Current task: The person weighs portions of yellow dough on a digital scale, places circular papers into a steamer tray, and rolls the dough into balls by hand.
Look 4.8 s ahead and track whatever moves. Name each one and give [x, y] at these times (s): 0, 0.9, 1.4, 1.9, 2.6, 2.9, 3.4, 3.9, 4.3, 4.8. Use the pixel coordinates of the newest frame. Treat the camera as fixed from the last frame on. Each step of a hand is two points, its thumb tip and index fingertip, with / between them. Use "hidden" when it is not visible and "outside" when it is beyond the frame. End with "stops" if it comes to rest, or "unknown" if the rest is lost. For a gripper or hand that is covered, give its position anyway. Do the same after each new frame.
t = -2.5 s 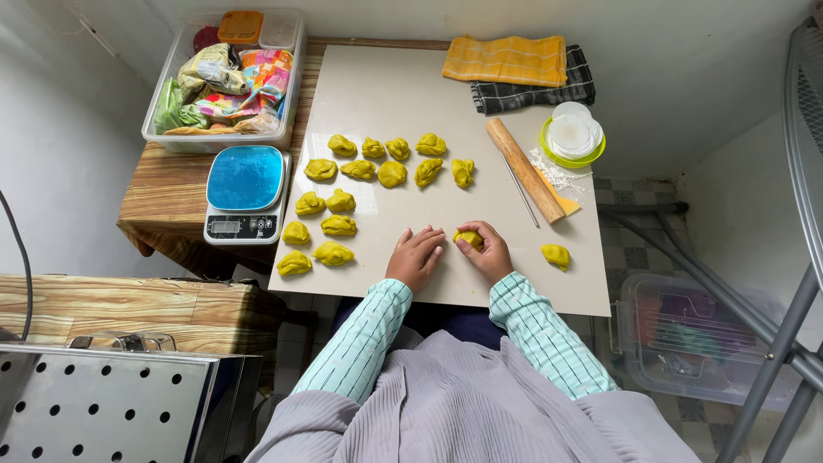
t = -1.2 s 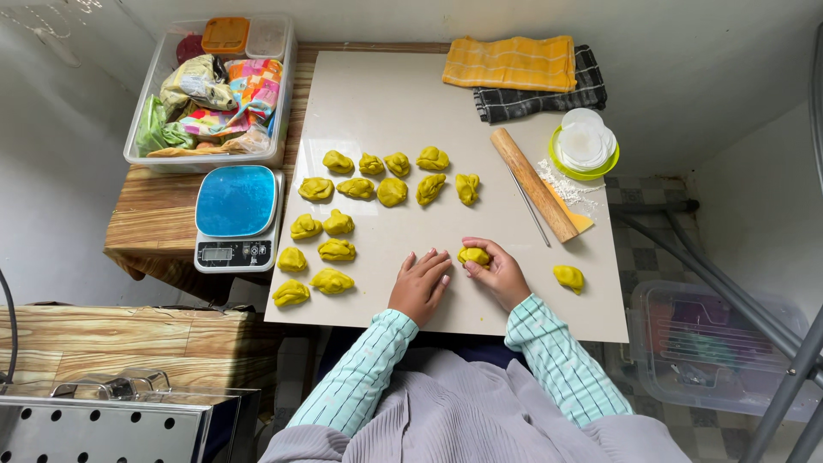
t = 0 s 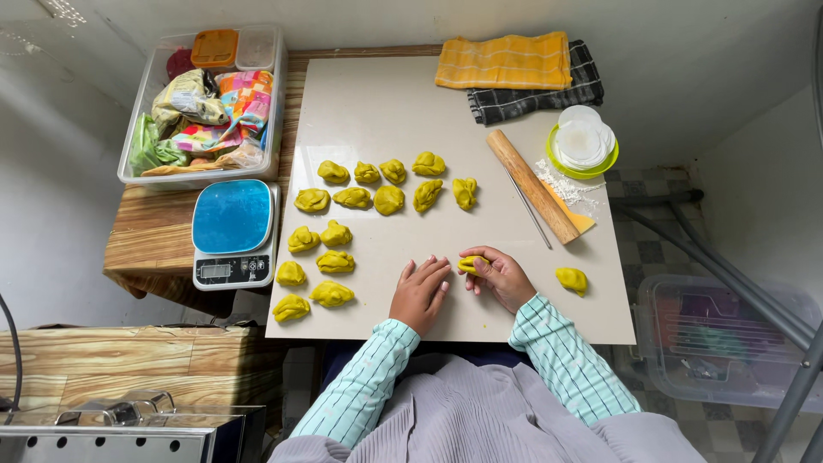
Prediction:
yellow dough piece: [471, 265] [477, 268] [477, 267] [474, 268] [476, 267] [479, 264] [482, 258] [473, 252] [466, 261] [461, 279]
right hand: [475, 258]/[460, 254] [484, 255]/[466, 260] [483, 255]/[466, 258] [480, 257]/[464, 259] [482, 255]/[466, 257] [482, 259]/[469, 256] [489, 249]/[469, 249] [472, 260]/[471, 236] [459, 270]/[467, 249] [445, 298]/[449, 251]

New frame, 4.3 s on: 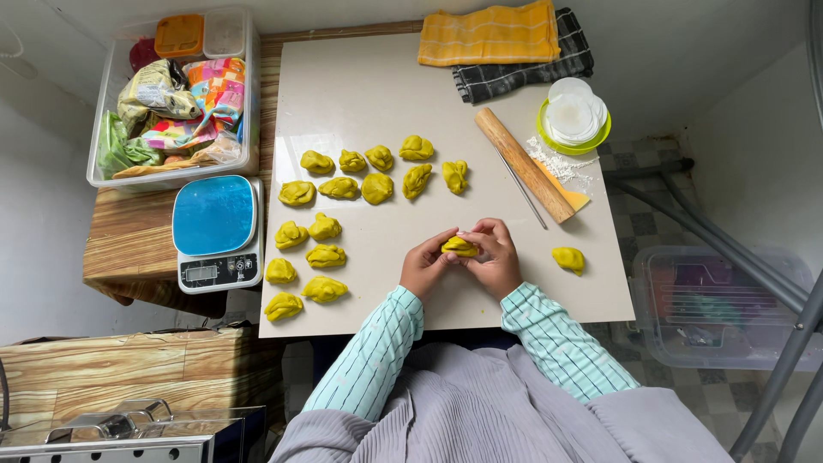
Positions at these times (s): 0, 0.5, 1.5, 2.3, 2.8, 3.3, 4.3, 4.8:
yellow dough piece: [460, 247] [457, 265] [459, 258] [481, 245] [485, 250] [473, 250] stops
left hand: [455, 253]/[454, 227] [453, 255]/[458, 253] [441, 245]/[450, 252] [448, 249]/[457, 249] [448, 251]/[456, 246] [444, 247]/[457, 233] [450, 248]/[462, 236] [454, 246]/[464, 237]
right hand: [454, 257]/[460, 235] [441, 286]/[442, 237] [446, 271]/[444, 237] [485, 236]/[474, 234] [485, 241]/[482, 243] [470, 258]/[468, 238] [491, 232]/[463, 235] [484, 233]/[464, 236]

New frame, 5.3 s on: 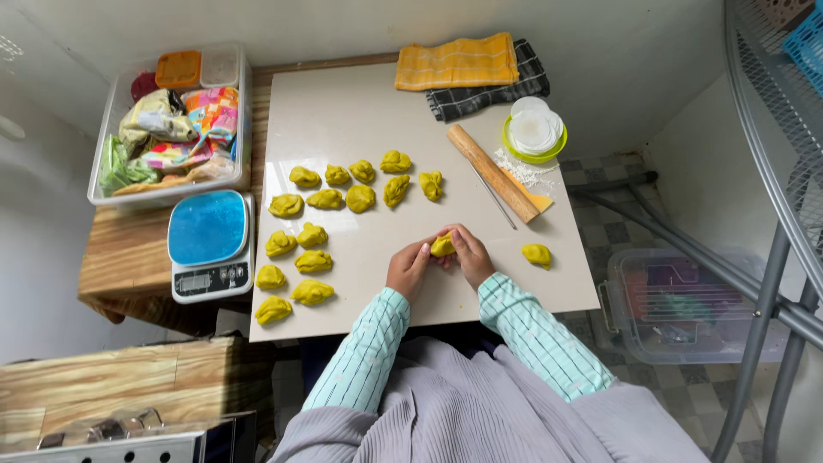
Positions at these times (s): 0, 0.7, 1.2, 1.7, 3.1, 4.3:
left hand: [429, 245]/[439, 236] [426, 244]/[437, 236] [425, 245]/[432, 232] [434, 250]/[438, 235] [449, 265]/[439, 233] [429, 248]/[431, 241]
right hand: [455, 229]/[439, 234] [456, 229]/[439, 234] [449, 239]/[439, 226] [444, 245]/[437, 240] [445, 241]/[440, 242] [441, 252]/[435, 248]

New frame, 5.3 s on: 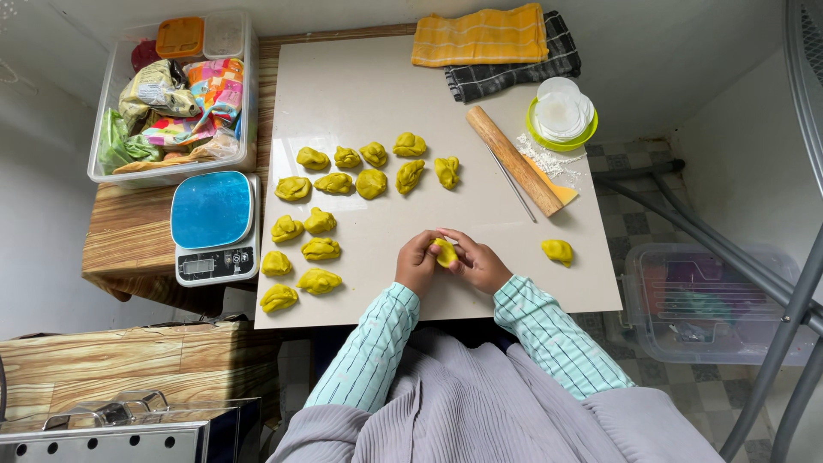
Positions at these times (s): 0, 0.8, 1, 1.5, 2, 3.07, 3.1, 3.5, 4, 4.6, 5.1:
yellow dough piece: [445, 252] [466, 246] [458, 242] [449, 250] [452, 256] [457, 252] [455, 252] [443, 242] [450, 250] [454, 244] [452, 231]
left hand: [439, 240]/[446, 238] [463, 260]/[468, 231] [457, 252]/[458, 228] [438, 241]/[446, 242] [450, 242]/[437, 236] [473, 267]/[459, 234] [476, 271]/[459, 233] [447, 247]/[446, 228] [451, 247]/[446, 248] [445, 241]/[452, 235] [446, 234]/[450, 229]
right hand: [448, 265]/[440, 233] [463, 242]/[466, 242] [462, 248]/[462, 235] [465, 251]/[444, 223] [475, 244]/[438, 228] [463, 237]/[449, 230] [461, 238]/[448, 229] [460, 251]/[453, 223] [438, 268]/[440, 230] [447, 253]/[444, 227] [448, 235]/[445, 224]

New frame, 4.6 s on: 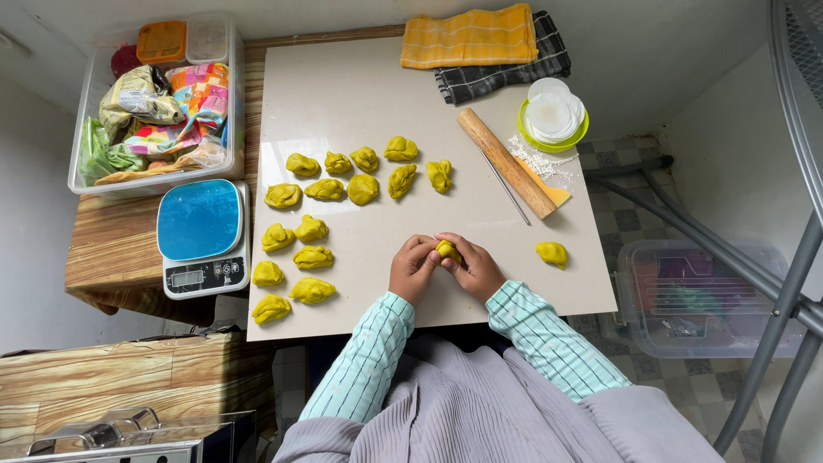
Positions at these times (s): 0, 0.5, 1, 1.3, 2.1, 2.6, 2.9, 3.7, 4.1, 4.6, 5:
yellow dough piece: [447, 251] [445, 237] [446, 240] [436, 246] [440, 256] [452, 250] [443, 235] [425, 246] [433, 240] [442, 233] [430, 240]
left hand: [438, 248]/[445, 242] [438, 240]/[443, 235] [453, 249]/[447, 232] [436, 242]/[439, 228] [443, 246]/[441, 240] [451, 252]/[452, 256] [448, 245]/[441, 223] [423, 242]/[423, 238] [433, 235]/[434, 231] [440, 240]/[437, 217] [420, 237]/[426, 222]
right hand: [441, 260]/[436, 234] [441, 242]/[438, 230] [452, 240]/[442, 227] [438, 266]/[437, 225] [427, 286]/[433, 232] [453, 240]/[443, 241] [456, 242]/[439, 218] [422, 260]/[422, 227] [434, 248]/[433, 226] [449, 237]/[443, 229] [433, 261]/[433, 225]

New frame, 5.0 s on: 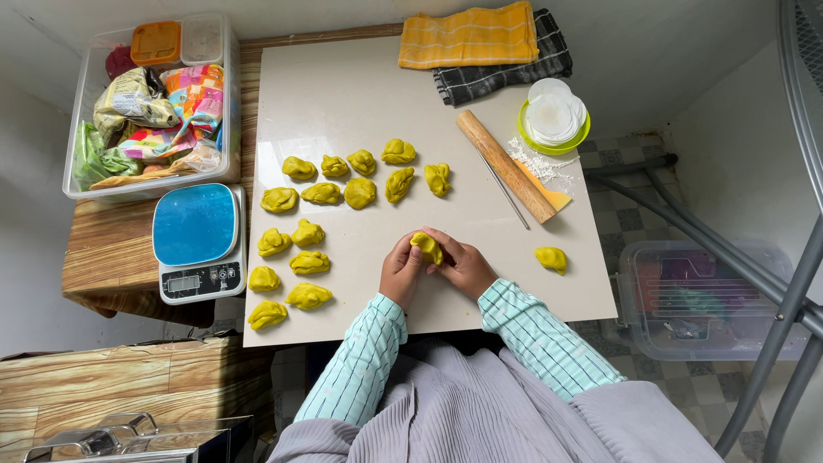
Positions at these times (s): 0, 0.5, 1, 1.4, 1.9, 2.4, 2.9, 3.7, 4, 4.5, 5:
yellow dough piece: [427, 247] [431, 262] [437, 254] [439, 247] [429, 257] [438, 248] stops
left hand: [416, 244]/[423, 228] [429, 258]/[427, 258] [430, 247]/[432, 257] [445, 258]/[435, 230] [418, 250]/[420, 247] [429, 247]/[431, 244] [428, 252]/[431, 245] [435, 252]/[447, 239] [441, 259]/[433, 231] [437, 257]/[427, 226] [444, 260]/[435, 230]
right hand: [430, 267]/[430, 232] [420, 284]/[420, 240] [427, 266]/[430, 245] [446, 242]/[441, 243] [423, 281]/[425, 238] [440, 255]/[440, 239] [436, 257]/[433, 249] [460, 235]/[452, 235] [444, 259]/[438, 230] [437, 277]/[428, 236] [443, 248]/[441, 246]

